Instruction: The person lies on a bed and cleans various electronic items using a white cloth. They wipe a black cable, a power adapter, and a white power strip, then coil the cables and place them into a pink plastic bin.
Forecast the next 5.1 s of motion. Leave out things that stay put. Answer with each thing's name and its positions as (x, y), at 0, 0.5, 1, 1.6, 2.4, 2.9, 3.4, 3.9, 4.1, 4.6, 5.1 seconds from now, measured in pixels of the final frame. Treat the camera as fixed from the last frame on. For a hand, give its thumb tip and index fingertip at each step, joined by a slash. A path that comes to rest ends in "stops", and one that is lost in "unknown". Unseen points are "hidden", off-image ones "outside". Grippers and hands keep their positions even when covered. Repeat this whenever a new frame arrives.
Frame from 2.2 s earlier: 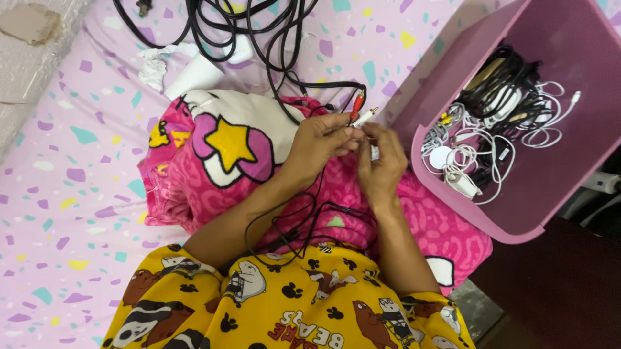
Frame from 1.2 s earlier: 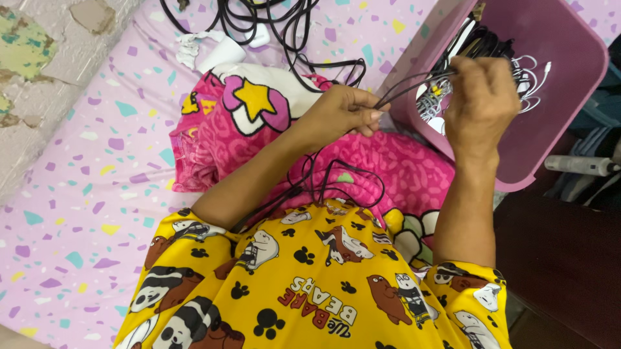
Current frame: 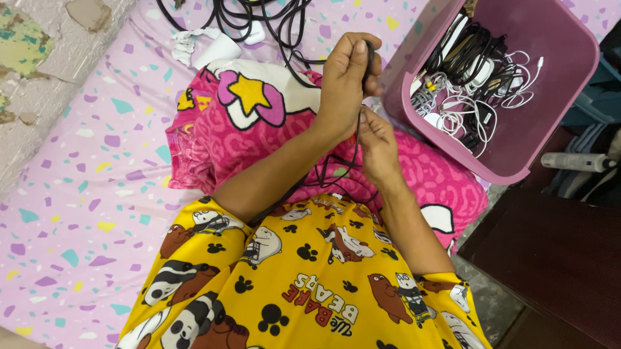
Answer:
black RCA cable with red and white plugs: (368, 73) (361, 78) (388, 105) (381, 66) (388, 79) (377, 56) (384, 50) (398, 81) (394, 79) (395, 81) (379, 53)
left hand: (361, 43)/(377, 48) (358, 46)/(373, 35) (383, 110)/(387, 98) (370, 64)/(374, 83) (385, 77)/(402, 84) (369, 27)/(385, 40) (383, 48)/(385, 65) (396, 84)/(398, 95) (406, 90)/(407, 79) (398, 97)/(382, 106) (382, 55)/(392, 73)
right hand: (361, 115)/(344, 110) (361, 119)/(347, 123) (387, 112)/(396, 105) (416, 83)/(406, 92) (386, 85)/(381, 114) (395, 108)/(384, 122) (395, 120)/(392, 130) (422, 80)/(416, 89) (426, 70)/(419, 76) (414, 65)/(404, 73) (400, 90)/(389, 72)

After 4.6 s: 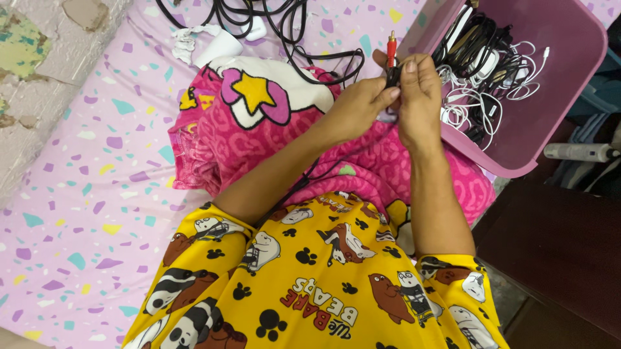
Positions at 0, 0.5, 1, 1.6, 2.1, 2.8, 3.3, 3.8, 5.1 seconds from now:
black RCA cable with red and white plugs: (393, 78) (375, 49) (374, 53) (391, 76) (389, 76) (374, 45) (382, 55) (395, 71) (392, 78)
left hand: (396, 93)/(381, 102) (379, 51)/(389, 69) (376, 58)/(374, 78) (395, 89)/(378, 98) (391, 84)/(392, 96) outside/(383, 11) (384, 67)/(386, 77) (398, 90)/(400, 77) (397, 95)/(406, 92)
right hand: (411, 61)/(401, 69) (398, 87)/(386, 68) (393, 114)/(391, 122) (420, 68)/(412, 80) (413, 68)/(406, 71) (360, 128)/(355, 126) (417, 87)/(415, 92) (428, 64)/(419, 74) (418, 68)/(424, 63)

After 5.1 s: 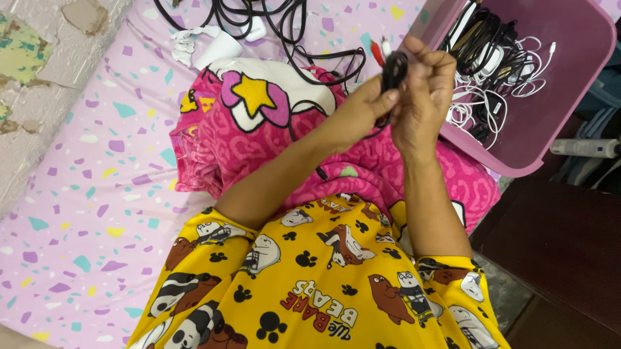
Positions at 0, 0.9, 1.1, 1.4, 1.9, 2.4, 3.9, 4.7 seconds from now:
black RCA cable with red and white plugs: (393, 76) (400, 52) (404, 77) (405, 84) (404, 93) (408, 96) (388, 79) (409, 118)
left hand: (398, 93)/(407, 90) (396, 71)/(404, 70) (392, 92)/(398, 79) (393, 99)/(390, 66) (405, 115)/(393, 58) (396, 119)/(394, 116) (375, 84)/(365, 87) (391, 121)/(405, 101)
right hand: (420, 66)/(426, 60) (406, 108)/(402, 113) (409, 96)/(405, 100) (399, 104)/(402, 75) (416, 63)/(414, 85) (422, 62)/(421, 84) (395, 117)/(391, 103) (399, 122)/(400, 118)

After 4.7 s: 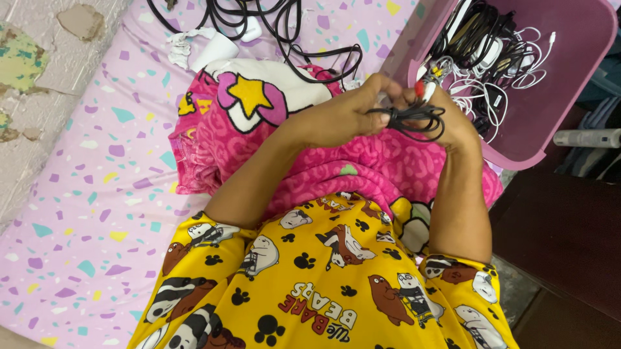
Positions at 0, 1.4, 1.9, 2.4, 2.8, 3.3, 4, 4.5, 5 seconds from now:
black RCA cable with red and white plugs: (408, 115) (395, 72) (399, 116) (379, 124) (381, 83) (395, 74) (390, 113) (391, 72) (401, 66)
left hand: (387, 119)/(401, 98) (376, 78)/(386, 74) (383, 115)/(389, 114) (368, 135)/(360, 117) (370, 90)/(364, 93) (380, 71)/(383, 89) (386, 125)/(371, 105) (381, 73)/(378, 80) (395, 77)/(397, 77)
right hand: (397, 119)/(399, 115) (397, 109)/(387, 104) (402, 118)/(399, 106) (398, 86)/(407, 78) (426, 70)/(423, 71) (397, 118)/(397, 112) (413, 100)/(402, 88) (403, 97)/(397, 93) (450, 90)/(449, 78)

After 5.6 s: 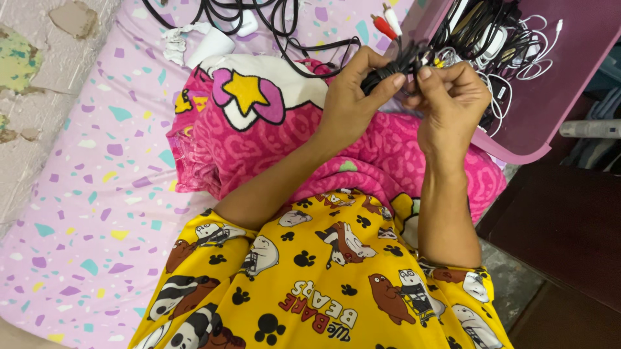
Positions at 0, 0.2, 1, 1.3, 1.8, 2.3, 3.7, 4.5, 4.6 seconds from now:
black RCA cable with red and white plugs: (396, 68) (397, 65) (512, 57) (542, 58) (482, 84) (463, 85) (457, 68) hidden hidden
left hand: (399, 81)/(390, 71) (400, 77)/(394, 70) (499, 76)/(489, 54) (523, 83)/(510, 64) (463, 91)/(465, 93) (447, 101)/(445, 103) (441, 93)/(441, 93) (389, 32)/(399, 19) (362, 20)/(370, 5)
right hand: (426, 67)/(432, 80) (417, 75)/(423, 86) (524, 63)/(512, 71) (544, 62)/(550, 73) (493, 85)/(494, 81) (460, 96)/(460, 93) (470, 78)/(473, 75) (474, 49)/(467, 42) (465, 40)/(458, 33)

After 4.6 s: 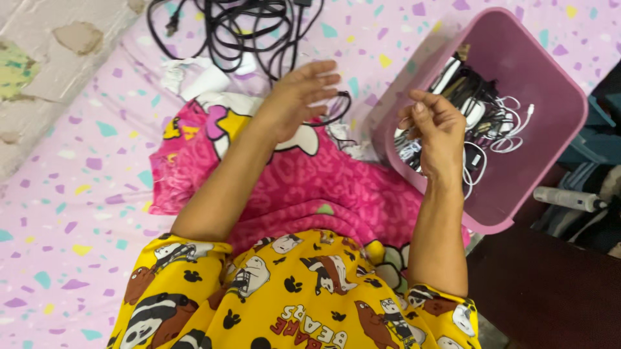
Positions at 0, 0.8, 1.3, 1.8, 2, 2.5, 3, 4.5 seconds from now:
crumpled white cloth: (351, 145) (354, 128) (356, 119) (380, 140) (376, 157) (376, 151) (376, 144) (346, 142)
long black power adapter cable: (247, 29) (247, 29) (247, 29) (260, 47) (265, 45) (270, 54) (262, 60) (255, 65)
left hand: (324, 81)/(334, 67) (287, 69)/(291, 59) (307, 83)/(312, 72) (354, 122)/(357, 120) (349, 124)/(350, 122) (342, 106)/(349, 102) (345, 107)/(357, 96) (376, 47)/(389, 28)
right hand: (416, 104)/(412, 96) (345, 127)/(354, 120) (354, 121)/(368, 113) (385, 136)/(383, 131) (378, 157)/(379, 140) (380, 155)/(380, 139) (376, 146)/(378, 135) (342, 144)/(344, 130)

